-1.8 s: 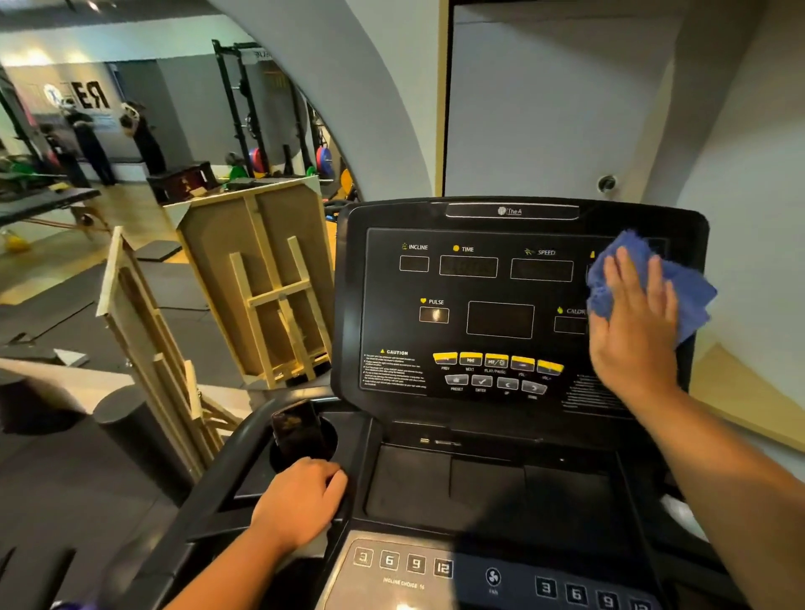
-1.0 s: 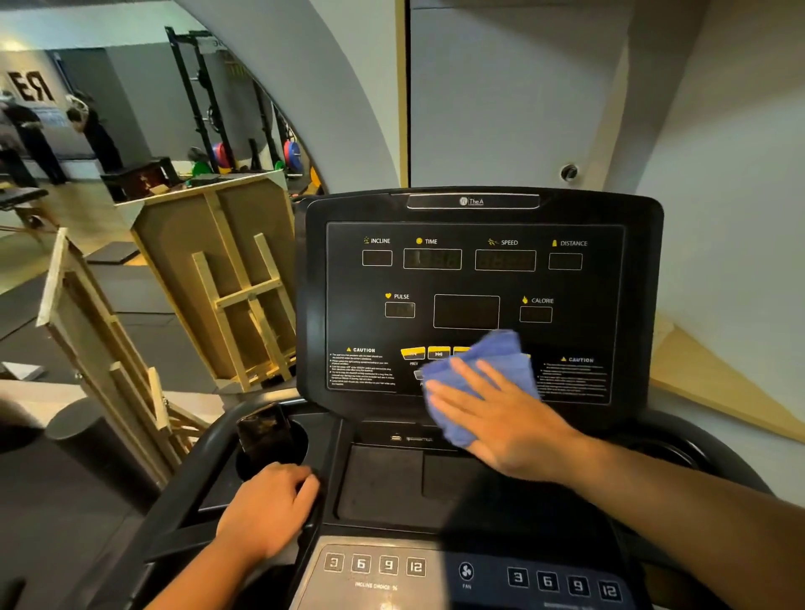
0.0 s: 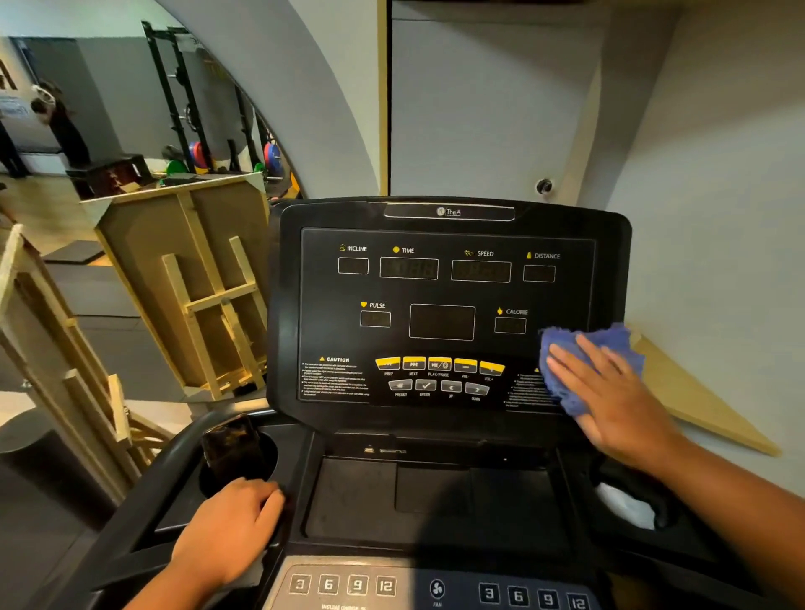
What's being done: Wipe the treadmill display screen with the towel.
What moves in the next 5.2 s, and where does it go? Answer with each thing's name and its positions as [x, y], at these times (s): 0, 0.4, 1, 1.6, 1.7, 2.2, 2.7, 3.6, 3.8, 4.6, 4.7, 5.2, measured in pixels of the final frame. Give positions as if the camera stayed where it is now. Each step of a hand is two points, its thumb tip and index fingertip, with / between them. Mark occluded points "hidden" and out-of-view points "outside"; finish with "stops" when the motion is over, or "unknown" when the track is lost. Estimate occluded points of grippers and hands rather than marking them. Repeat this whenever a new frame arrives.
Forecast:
blue towel: [589, 361] [552, 287] [509, 299] [507, 309] [563, 325] [528, 331] [484, 333] [548, 332] [575, 251] [507, 233] [421, 235] [569, 258]
left hand: [280, 481]/[273, 512] [282, 481]/[281, 508] [276, 487]/[267, 522] [276, 489]/[271, 517] [277, 490]/[270, 519] [278, 489]/[268, 522] [279, 487]/[271, 522] [278, 492]/[265, 529] [277, 492]/[259, 532] [283, 485]/[267, 518] [283, 485]/[266, 516] [286, 483]/[278, 504]
right hand: [573, 406]/[546, 353] [508, 325]/[512, 272] [474, 337]/[469, 284] [481, 354]/[471, 303] [532, 371]/[517, 315] [501, 377]/[488, 322] [459, 378]/[443, 326] [516, 371]/[509, 317] [528, 261]/[554, 218] [454, 236]/[487, 196] [371, 254]/[390, 206] [523, 280]/[546, 232]

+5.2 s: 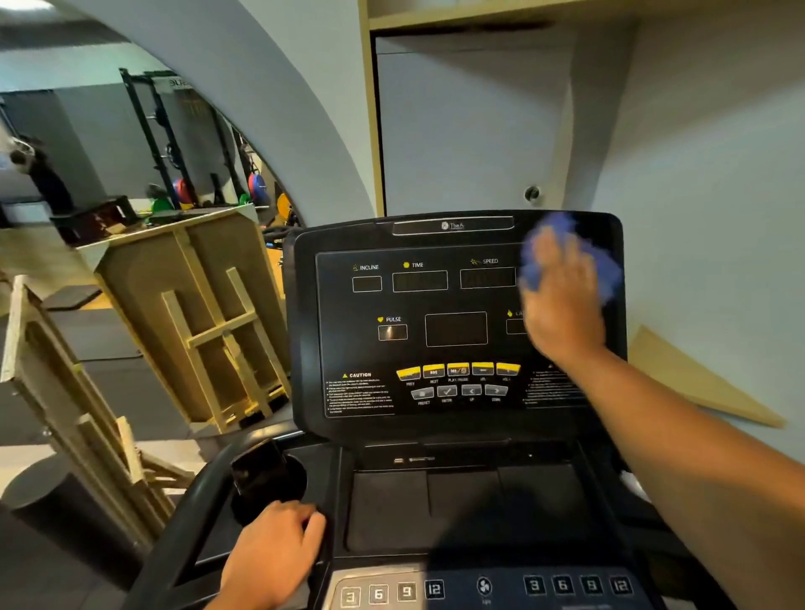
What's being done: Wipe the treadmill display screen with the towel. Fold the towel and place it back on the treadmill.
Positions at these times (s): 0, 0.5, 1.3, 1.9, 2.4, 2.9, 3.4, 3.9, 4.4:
blue towel: [570, 258] [375, 275] [592, 335] [419, 380] [393, 425] [464, 501] [484, 551] [519, 556] [473, 513]
left hand: [321, 501]/[315, 524] [319, 505]/[308, 531] [321, 501]/[313, 535] [317, 507]/[309, 544] [315, 470]/[326, 474] [431, 441]/[435, 462] [426, 435]/[435, 378] [467, 504]/[489, 476] [419, 461]/[431, 460]
right hand: [528, 283]/[546, 236] [335, 300]/[355, 252] [555, 355]/[570, 308] [381, 401]/[404, 355] [395, 402]/[373, 412] [513, 450]/[502, 442] [500, 493]/[477, 494] [564, 475]/[533, 452] [506, 498]/[491, 486]

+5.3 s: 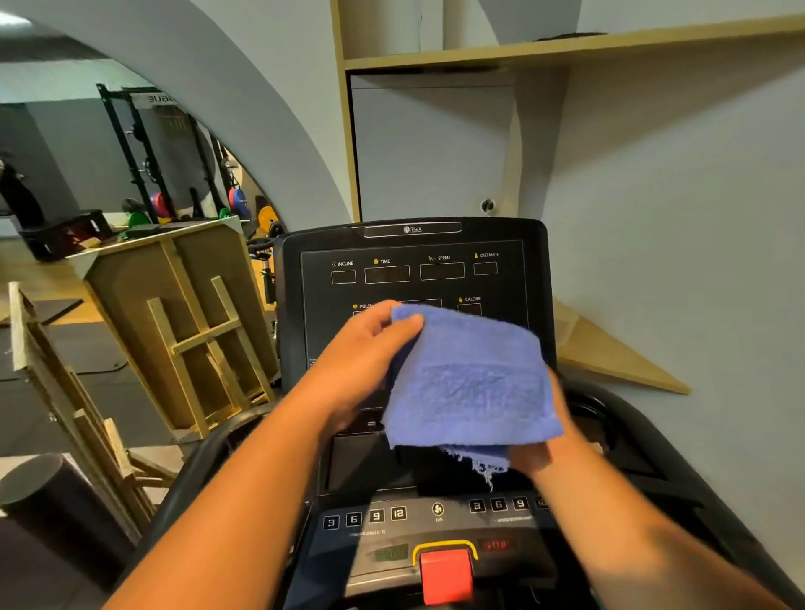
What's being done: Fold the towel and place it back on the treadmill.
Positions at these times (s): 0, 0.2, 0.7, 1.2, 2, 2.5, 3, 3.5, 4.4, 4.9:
blue towel: [470, 384] [448, 442] [518, 347] [477, 262] [410, 290] [333, 310] [323, 307] [349, 362] [378, 363] [409, 335]
left hand: [418, 316]/[434, 325] [417, 374]/[418, 384] [329, 408]/[332, 411] [303, 454]/[296, 469] [301, 459]/[297, 477] [300, 461]/[295, 477] [302, 460]/[299, 476] [301, 461]/[296, 480] [301, 458]/[296, 476] [302, 459]/[302, 474]
right hand: [496, 370]/[474, 400] [470, 413]/[446, 411] [516, 331]/[509, 340] [421, 273]/[460, 249] [391, 331]/[396, 289] [319, 354]/[310, 312] [305, 356]/[300, 313] [338, 412]/[325, 375] [383, 407]/[357, 383] [411, 380]/[392, 345]

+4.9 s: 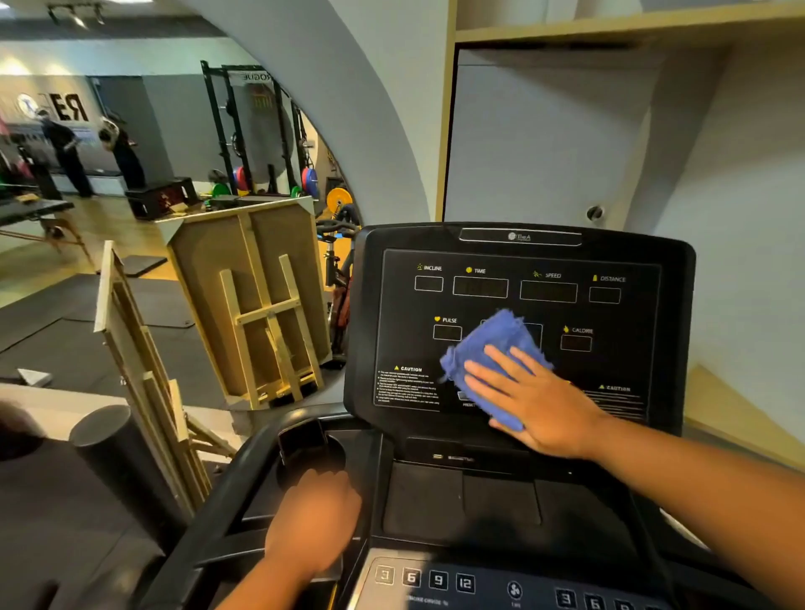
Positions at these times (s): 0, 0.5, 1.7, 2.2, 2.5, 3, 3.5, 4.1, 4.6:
blue towel: [496, 362] [532, 339] [592, 420] [453, 412] [578, 424] [399, 401] [401, 397] [428, 399] [581, 594]
left hand: [357, 484]/[353, 499] [356, 483]/[348, 502] [356, 483]/[354, 502] [353, 486]/[350, 508] [353, 484]/[350, 506] [349, 488]/[343, 509] [345, 490]/[338, 509] [340, 524]/[346, 521] outside
right hand: [491, 416]/[473, 371] [508, 394]/[508, 344] [559, 465]/[561, 411] [449, 461]/[431, 418] [573, 480]/[550, 429] [387, 455]/[374, 413] [403, 448]/[383, 409] [438, 417]/[435, 384] [608, 553]/[583, 561]

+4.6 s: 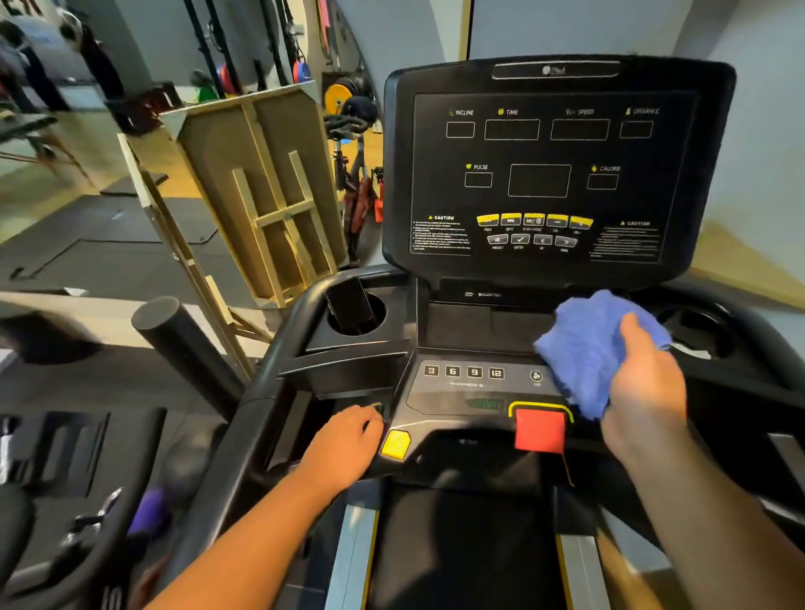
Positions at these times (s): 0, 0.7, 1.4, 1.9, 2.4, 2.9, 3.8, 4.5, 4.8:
blue towel: [596, 346] [531, 383] [444, 394] [648, 402] [672, 406] [451, 377] [453, 384] [668, 428] [534, 449]
left hand: [376, 418]/[380, 436] [373, 417]/[374, 449] [371, 421]/[366, 453] [370, 419]/[369, 452] [369, 420]/[368, 452] [369, 420]/[365, 451] [369, 419]/[368, 453] [383, 398]/[393, 413] [525, 387]/[526, 361]
right hand: [621, 315]/[600, 323] [500, 423]/[509, 378] [425, 447]/[413, 400] [581, 411]/[609, 385] [629, 432]/[638, 399] [416, 422]/[423, 378] [415, 434]/[422, 384] [633, 441]/[631, 436] [523, 383]/[530, 414]

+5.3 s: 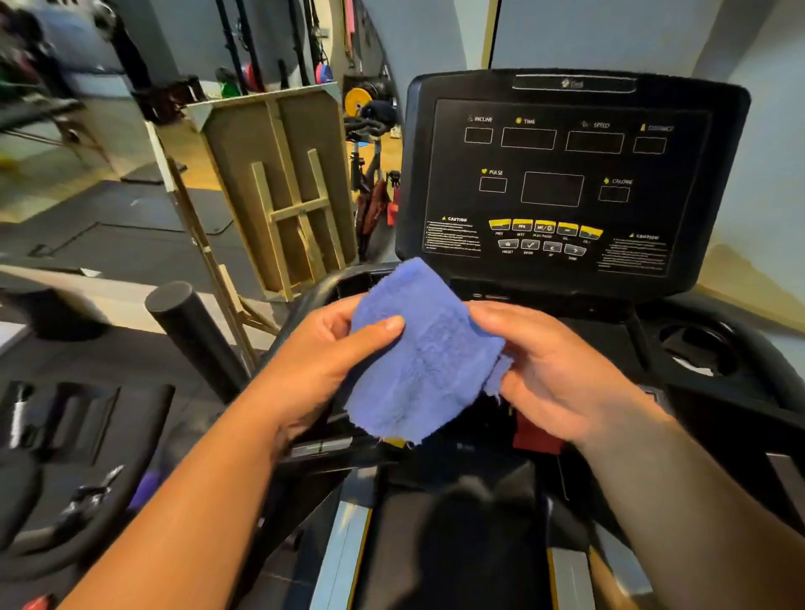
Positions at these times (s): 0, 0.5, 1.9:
blue towel: [423, 352] [333, 387] [324, 450]
left hand: [402, 330]/[409, 314] [300, 371]/[310, 356] [326, 411]/[334, 408]
right hand: [463, 321]/[440, 320] [351, 381]/[338, 369] [336, 495]/[329, 453]

